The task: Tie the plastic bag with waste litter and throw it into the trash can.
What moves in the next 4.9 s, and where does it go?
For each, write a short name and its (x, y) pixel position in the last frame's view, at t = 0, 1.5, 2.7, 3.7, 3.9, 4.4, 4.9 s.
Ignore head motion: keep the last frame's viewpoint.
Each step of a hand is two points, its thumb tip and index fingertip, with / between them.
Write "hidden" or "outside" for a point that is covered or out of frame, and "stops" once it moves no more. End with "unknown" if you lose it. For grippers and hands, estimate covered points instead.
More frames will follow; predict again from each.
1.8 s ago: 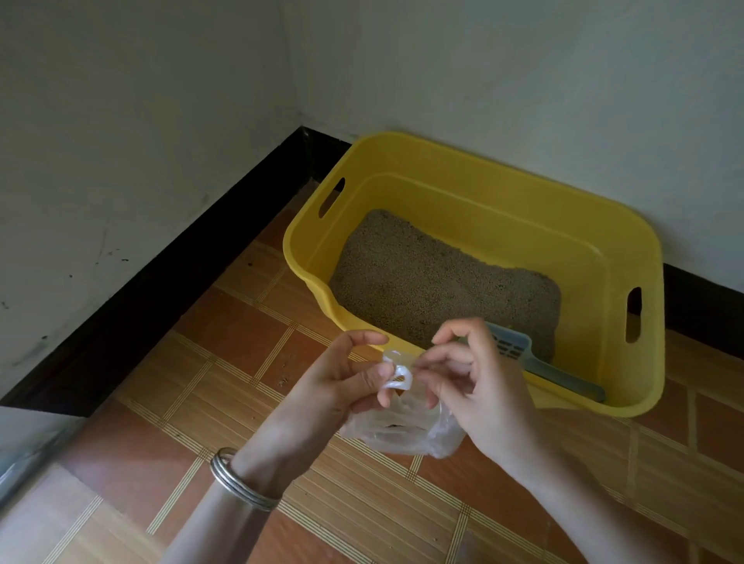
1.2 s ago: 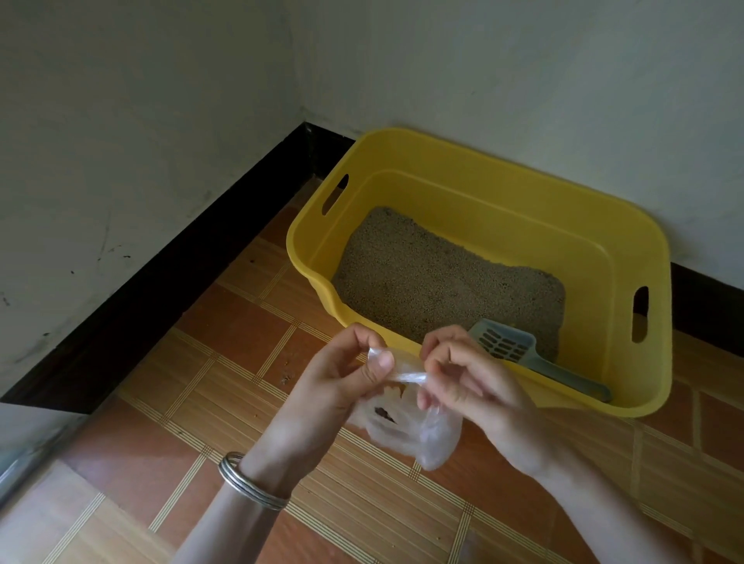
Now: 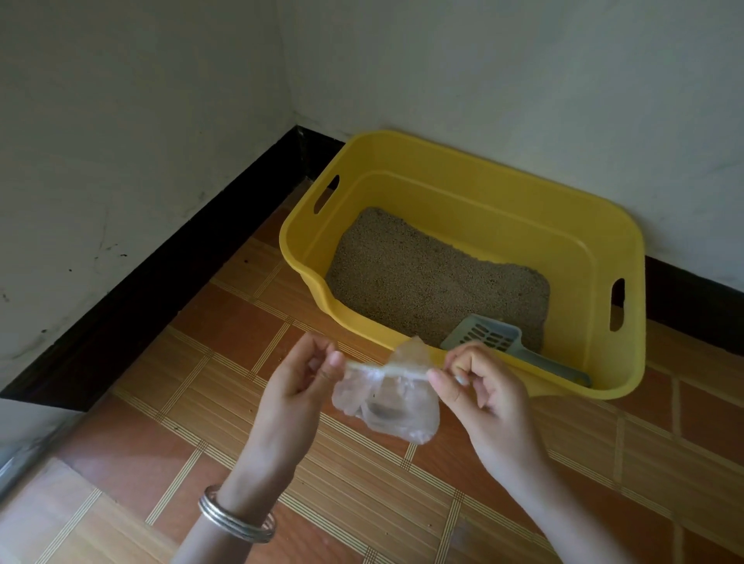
small translucent plastic bag of waste litter: (389, 395) (394, 430) (403, 396) hidden hidden hidden hidden
left hand: (344, 354)/(345, 368) (404, 402)/(388, 387) (400, 385)/(391, 383) unknown
right hand: (431, 371)/(463, 391) (383, 404)/(399, 386) (414, 382)/(408, 373) unknown

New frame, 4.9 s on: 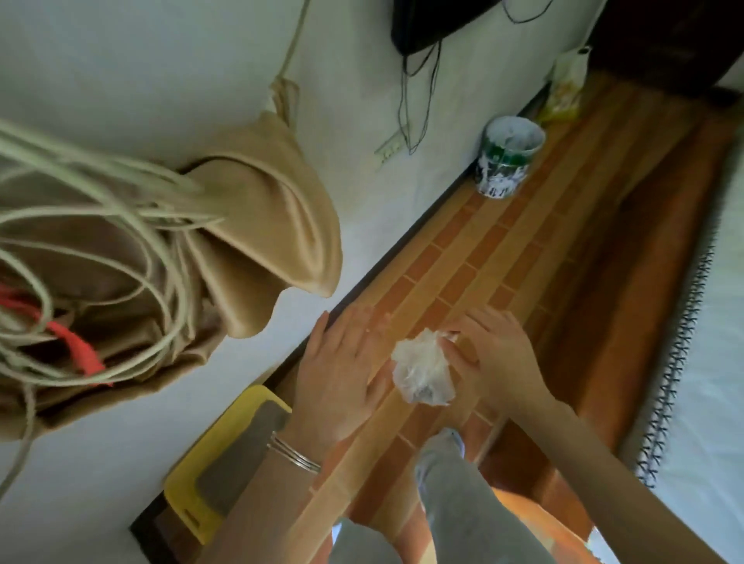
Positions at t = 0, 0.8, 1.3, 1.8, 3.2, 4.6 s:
small translucent plastic bag of waste litter: (423, 369) (573, 187) (594, 96) (623, 78) (612, 1) (561, 75)
left hand: (391, 358)/(381, 323) (549, 172)/(539, 156) (578, 77)/(571, 70) (612, 40)/(596, 47) (595, 11)/(585, 10) (578, 11)/(564, 18)
right hand: (444, 335)/(443, 335) (610, 143)/(604, 153) (626, 69)/(628, 72) (655, 36)/(659, 36) outside (599, 6)/(594, 3)

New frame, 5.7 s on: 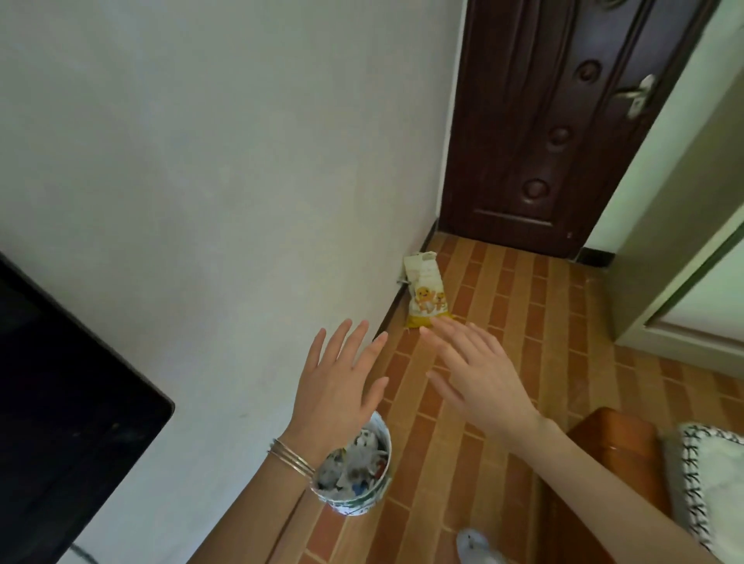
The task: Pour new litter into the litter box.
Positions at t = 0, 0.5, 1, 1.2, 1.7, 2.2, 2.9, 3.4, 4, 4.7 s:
cream and yellow printed cat litter bag: (425, 290) (425, 290) (425, 290) (425, 290) (425, 290) (425, 290) (425, 290) (422, 287) (430, 277) (451, 198)
left hand: (381, 374)/(377, 339) (478, 304)/(465, 284) (489, 265)/(475, 253) (474, 251)/(464, 238) (455, 212)/(449, 202) (452, 192)/(444, 193) (429, 236)/(423, 238) (420, 260)/(414, 258) (421, 260)/(424, 258) (449, 160)/(448, 165)
right hand: (429, 370)/(424, 329) (519, 304)/(508, 279) (530, 260)/(518, 244) (511, 245)/(502, 229) (481, 207)/(477, 195) (477, 182)/(471, 175) (440, 230)/(435, 223) (430, 260)/(429, 256) (442, 251)/(444, 254) (466, 149)/(468, 153)

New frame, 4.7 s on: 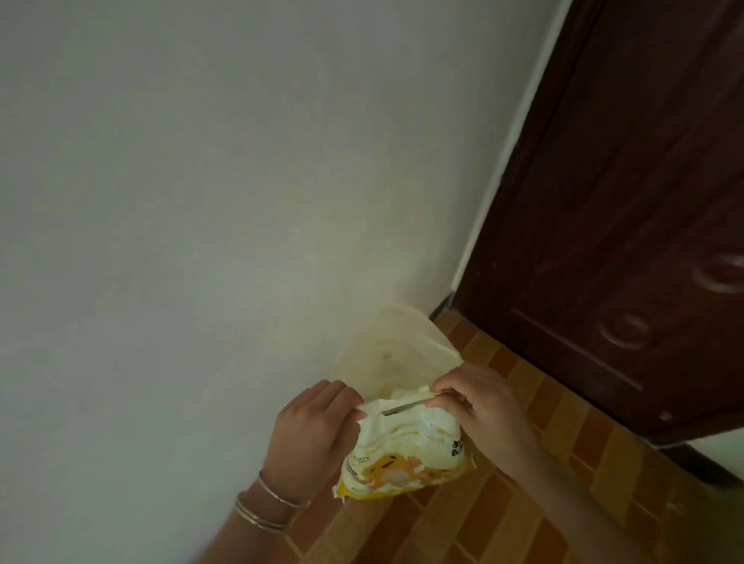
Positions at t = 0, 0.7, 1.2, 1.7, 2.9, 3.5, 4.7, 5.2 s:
cream and yellow printed cat litter bag: (399, 413) (390, 548) outside outside hidden hidden hidden hidden
left hand: (360, 407)/(357, 412) outside outside unknown
right hand: (423, 395)/(434, 392) outside unknown

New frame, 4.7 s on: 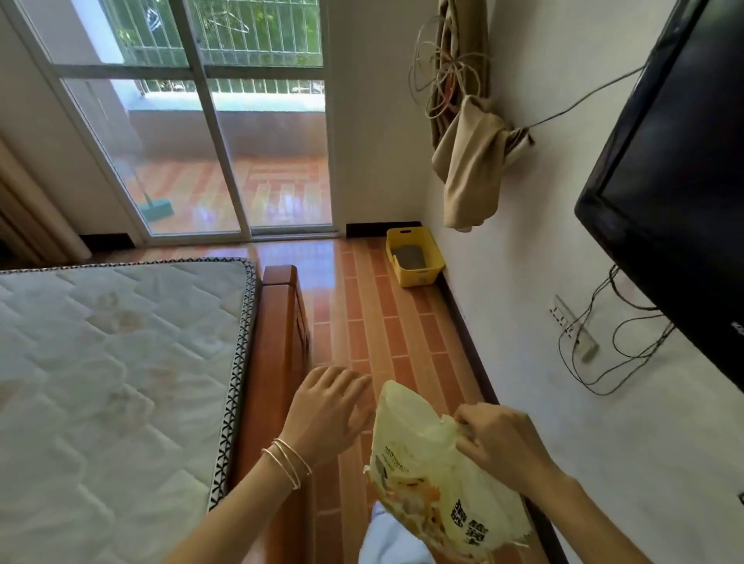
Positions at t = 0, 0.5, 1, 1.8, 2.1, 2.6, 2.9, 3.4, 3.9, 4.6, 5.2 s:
cream and yellow printed cat litter bag: (436, 477) (395, 304) (364, 218) (365, 163) (367, 144) (355, 132) (349, 137) (355, 151) (367, 192) (372, 226) (378, 227)
left hand: (373, 408)/(369, 384) (361, 267)/(359, 256) (337, 190)/(338, 195) (350, 155)/(351, 153) (356, 141)/(357, 143) (347, 138)/(354, 131) (342, 139)/(351, 132) (352, 153)/(360, 151) (366, 191)/(375, 190) (365, 215)/(378, 212) (357, 226)/(369, 221)
right hand: (462, 433)/(467, 438) (410, 286)/(413, 288) (378, 200)/(381, 205) (372, 151)/(373, 153) (375, 139)/(376, 140) (365, 125)/(365, 127) (362, 134)/(361, 133) (356, 151)/(357, 152) (366, 193)/(369, 194) (366, 232)/(379, 229) (367, 232)/(380, 234)

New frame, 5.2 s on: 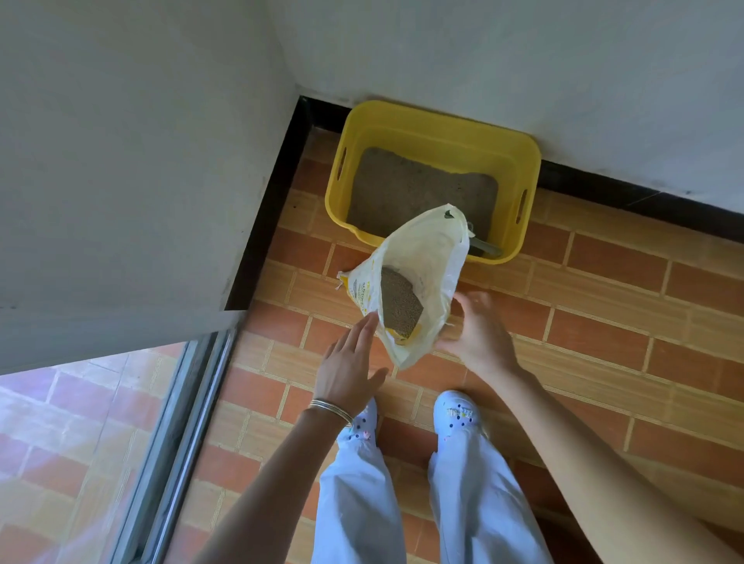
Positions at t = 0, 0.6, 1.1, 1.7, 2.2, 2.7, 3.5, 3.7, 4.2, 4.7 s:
cream and yellow printed cat litter bag: (409, 283) (410, 283) (407, 274) (386, 245) (381, 212) (381, 182) (435, 225) (430, 230) (426, 217) (432, 204)
left hand: (386, 364)/(374, 307) (401, 349)/(396, 318) (371, 339)/(404, 304) (403, 350)/(364, 308) (378, 278)/(372, 282) (382, 243)/(382, 238) (417, 357)/(386, 321) (430, 353)/(393, 321) (400, 329)/(387, 319) (385, 306)/(380, 299)
right hand: (429, 340)/(449, 295) (398, 375)/(442, 297) (403, 340)/(431, 303) (388, 292)/(394, 285) (387, 255)/(395, 229) (392, 298)/(406, 286) (392, 293)/(407, 298) (383, 291)/(399, 297) (369, 279)/(380, 285) (373, 244)/(375, 240)

